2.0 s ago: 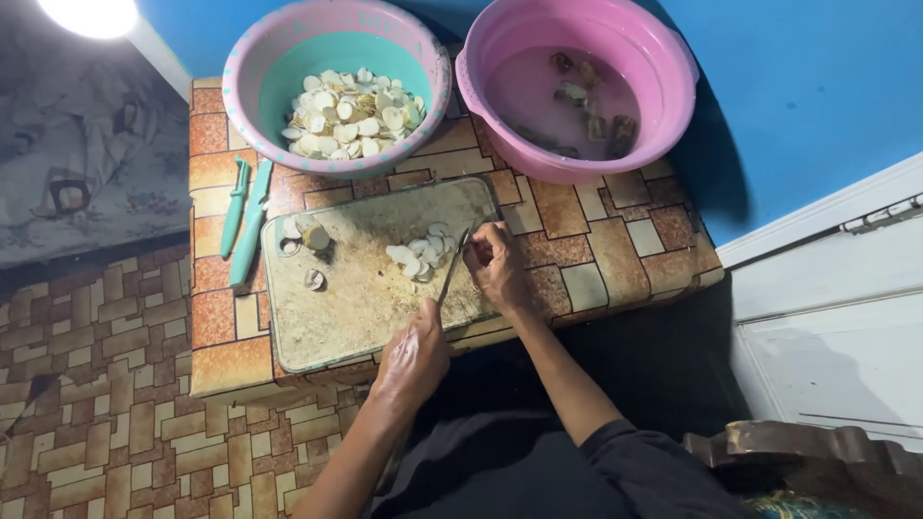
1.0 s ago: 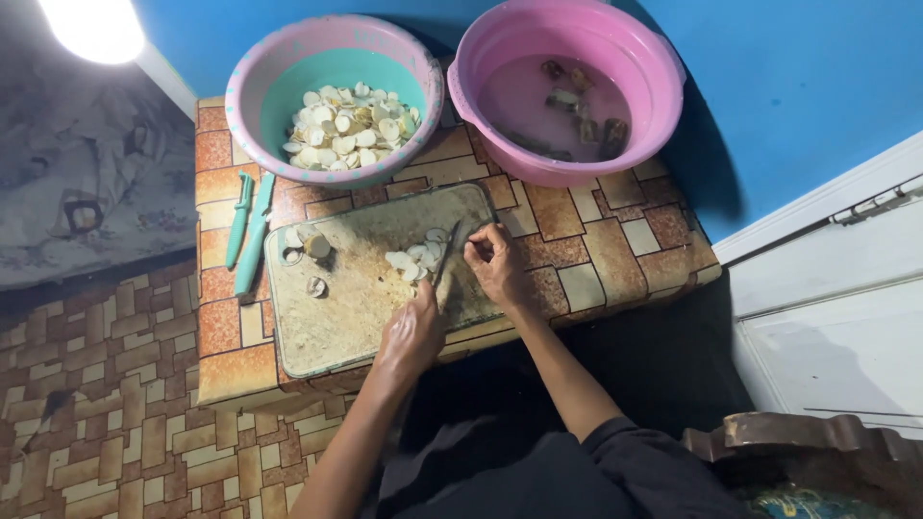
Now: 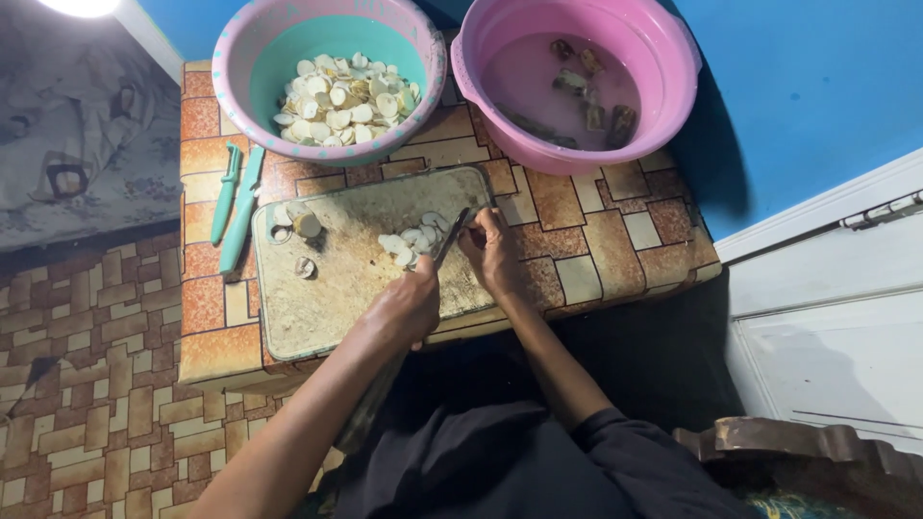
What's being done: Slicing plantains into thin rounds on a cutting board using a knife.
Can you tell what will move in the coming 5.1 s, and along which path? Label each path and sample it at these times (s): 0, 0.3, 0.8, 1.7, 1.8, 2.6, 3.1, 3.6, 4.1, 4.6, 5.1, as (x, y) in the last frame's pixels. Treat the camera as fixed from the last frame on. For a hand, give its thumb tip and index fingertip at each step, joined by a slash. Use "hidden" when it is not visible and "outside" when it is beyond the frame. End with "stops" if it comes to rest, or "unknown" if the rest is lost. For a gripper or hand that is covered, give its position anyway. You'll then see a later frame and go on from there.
large dark knife: (441, 252) (447, 246) (451, 246) (443, 277) (443, 279) (451, 250) (454, 244) (440, 252) (431, 274) stops
left hand: (428, 313)/(428, 293) (434, 320)/(436, 285) (433, 281)/(435, 268) (432, 329)/(433, 313) (432, 330)/(434, 317) (440, 295)/(443, 288) (443, 286)/(445, 275) (432, 295)/(430, 280) (420, 324)/(425, 307) stops

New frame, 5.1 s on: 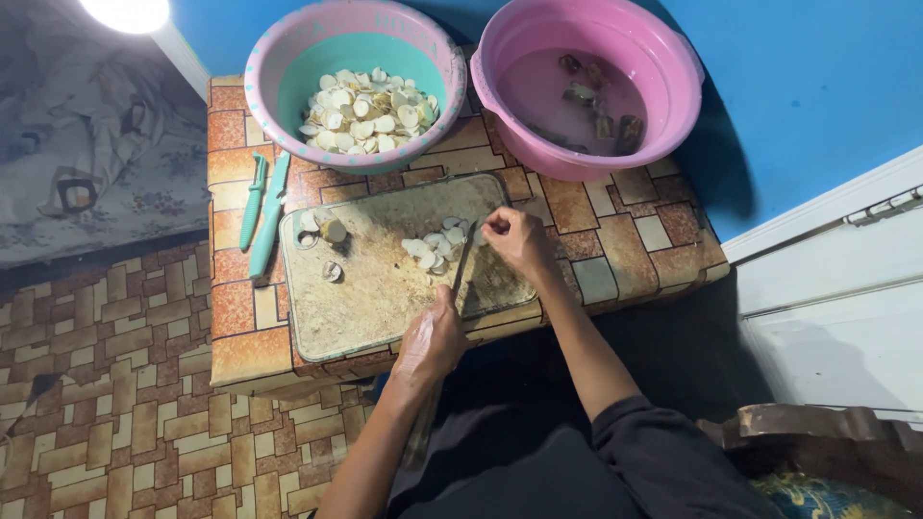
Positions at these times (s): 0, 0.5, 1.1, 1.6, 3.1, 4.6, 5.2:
large dark knife: (459, 277) (455, 276) (458, 263) (460, 257) (465, 281) (460, 261) (468, 279)
left hand: (454, 326)/(453, 310) (451, 330)/(450, 310) (453, 322)/(452, 304) (447, 297)/(443, 281) (460, 329)/(460, 315) (448, 306)/(448, 292) (459, 330)/(464, 311)
right hand: (481, 230)/(485, 229) (477, 236)/(481, 225) (481, 228)/(480, 229) (487, 240)/(489, 226) stops

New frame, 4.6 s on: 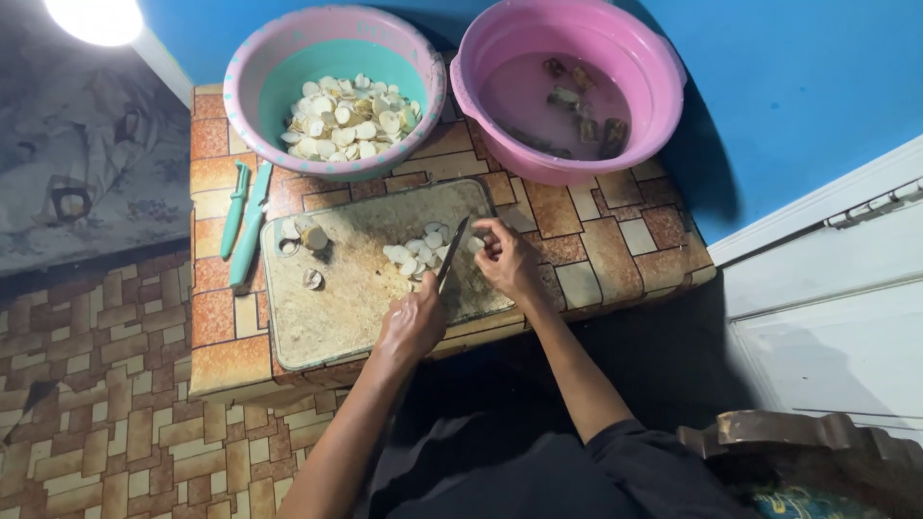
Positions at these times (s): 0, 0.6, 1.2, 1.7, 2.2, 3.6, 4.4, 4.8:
large dark knife: (444, 268) (449, 288) (443, 291) (446, 288) (441, 284) (440, 264) (399, 274) (378, 303)
short plantain stub: (476, 242) (473, 246) (462, 247) (461, 248) (460, 244) (453, 240) hidden hidden
left hand: (433, 314)/(432, 300) (441, 339)/(445, 319) (435, 339)/(436, 330) (441, 335)/(440, 325) (440, 337)/(437, 317) (442, 310)/(436, 293) (398, 337)/(382, 277) (388, 343)/(388, 302)
right hand: (481, 253)/(477, 230) (477, 248)/(480, 245) (465, 248)/(468, 251) (468, 244)/(467, 245) (461, 244)/(463, 242) (451, 238)/(457, 239) (424, 268)/(409, 276) (429, 250)/(430, 218)

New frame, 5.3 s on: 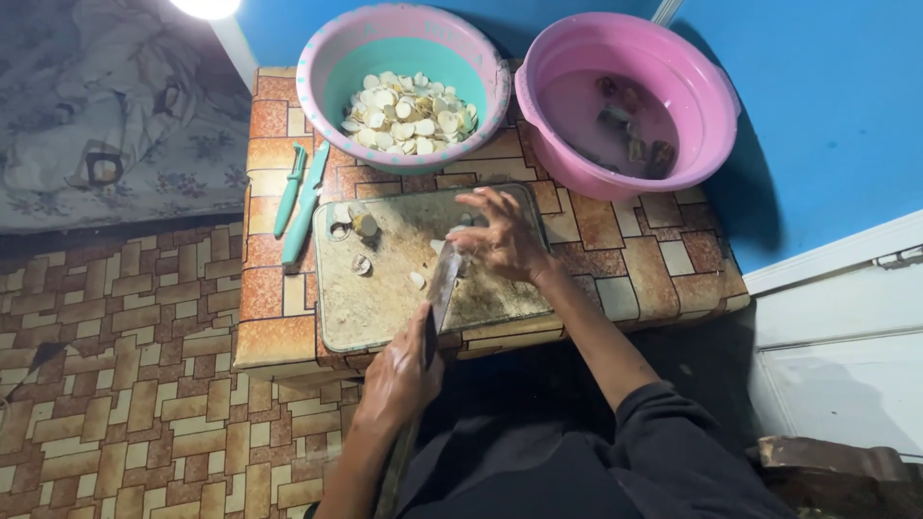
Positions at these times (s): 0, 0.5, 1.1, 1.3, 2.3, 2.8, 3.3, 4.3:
large dark knife: (437, 300) (390, 314) (396, 314) (402, 286) stops
handful of plantain slices: (464, 245) (445, 252) (449, 252) (456, 243) (418, 118) hidden hidden hidden
small bunch of plantain slices: hidden hidden hidden hidden (462, 246) (462, 246) (466, 255) (476, 104)
left hand: (438, 356)/(428, 303) (397, 365)/(384, 306) (413, 336)/(396, 287) (419, 305)/(399, 264) (413, 307)/(397, 268) (415, 307)/(400, 271) stops
right hand: (454, 247)/(453, 241) (416, 295)/(431, 226) (441, 254)/(447, 244) (448, 246)/(456, 246) (448, 164)/(455, 172) (454, 229)/(456, 224) (452, 266)/(444, 256) (455, 94)/(461, 100)

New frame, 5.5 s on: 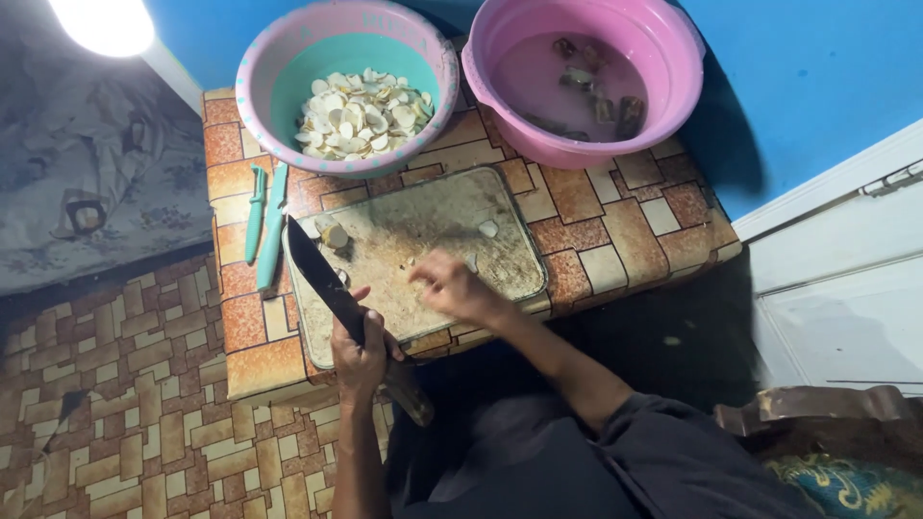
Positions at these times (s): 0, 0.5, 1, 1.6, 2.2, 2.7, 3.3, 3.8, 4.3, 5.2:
large dark knife: (346, 308) (344, 308) (344, 303) (343, 305) (317, 313) (344, 304) (337, 290) (335, 285) (332, 280) (341, 285)
short plantain stub: (487, 228) (487, 228) (487, 228) (487, 230) (340, 244) hidden hidden hidden hidden hidden
single plantain slice: (423, 280) (474, 266) (412, 133) hidden hidden hidden hidden hidden hidden hidden
unpeeled plantain chunk: (604, 110) (604, 110) (604, 110) (604, 110) (604, 110) hidden hidden hidden (541, 111) (566, 65)
left hand: (369, 315)/(366, 290) (371, 317)/(367, 291) (371, 312)/(371, 287) (371, 311)/(369, 286) (343, 304)/(348, 288) (361, 296)/(363, 282) (363, 295)/(363, 284) unknown
right hand: (430, 291)/(409, 280) (468, 274)/(472, 264) (398, 136)/(419, 140) (487, 242)/(485, 224) (348, 249)/(339, 236) (531, 111)/(523, 115) (603, 123)/(597, 125) (533, 141)/(527, 137) (554, 115)/(545, 108) (550, 73)/(574, 49)

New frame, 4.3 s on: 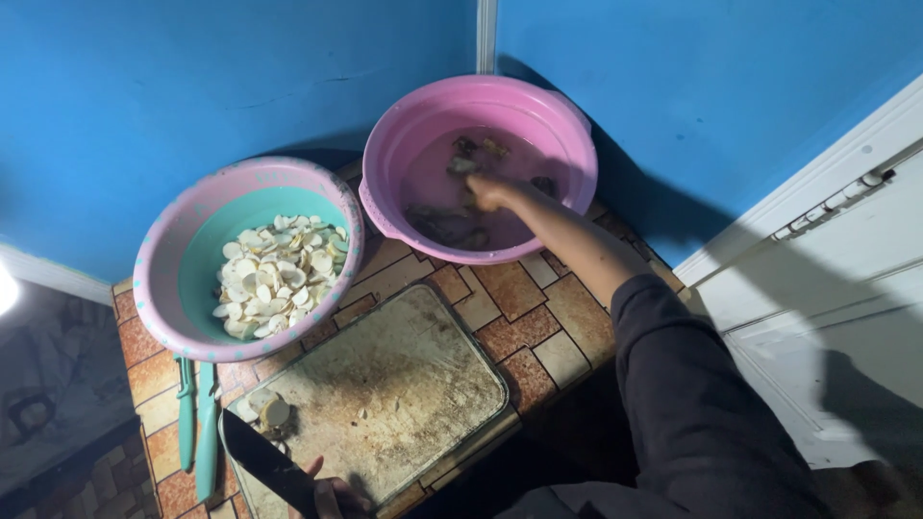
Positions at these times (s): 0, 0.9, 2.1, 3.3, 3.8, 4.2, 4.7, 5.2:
large dark knife: (290, 483) (301, 487) (406, 436) (413, 400) (418, 426) (421, 379) (415, 424) (421, 387)
unpeeled plantain chunk: (473, 196) (476, 179) (435, 360) stops
left hand: (320, 481)/(321, 462) (327, 487)/(314, 462) (411, 495)/(408, 471) (419, 449)/(410, 429) (426, 483)/(419, 473) (430, 425)/(412, 391) (430, 483)/(426, 462) (427, 443)/(419, 423)
right hand: (486, 201)/(476, 196) (461, 197)/(476, 170) (422, 368)/(423, 360) (419, 362)/(426, 348) (427, 356)/(429, 347) (425, 359)/(433, 347) stops

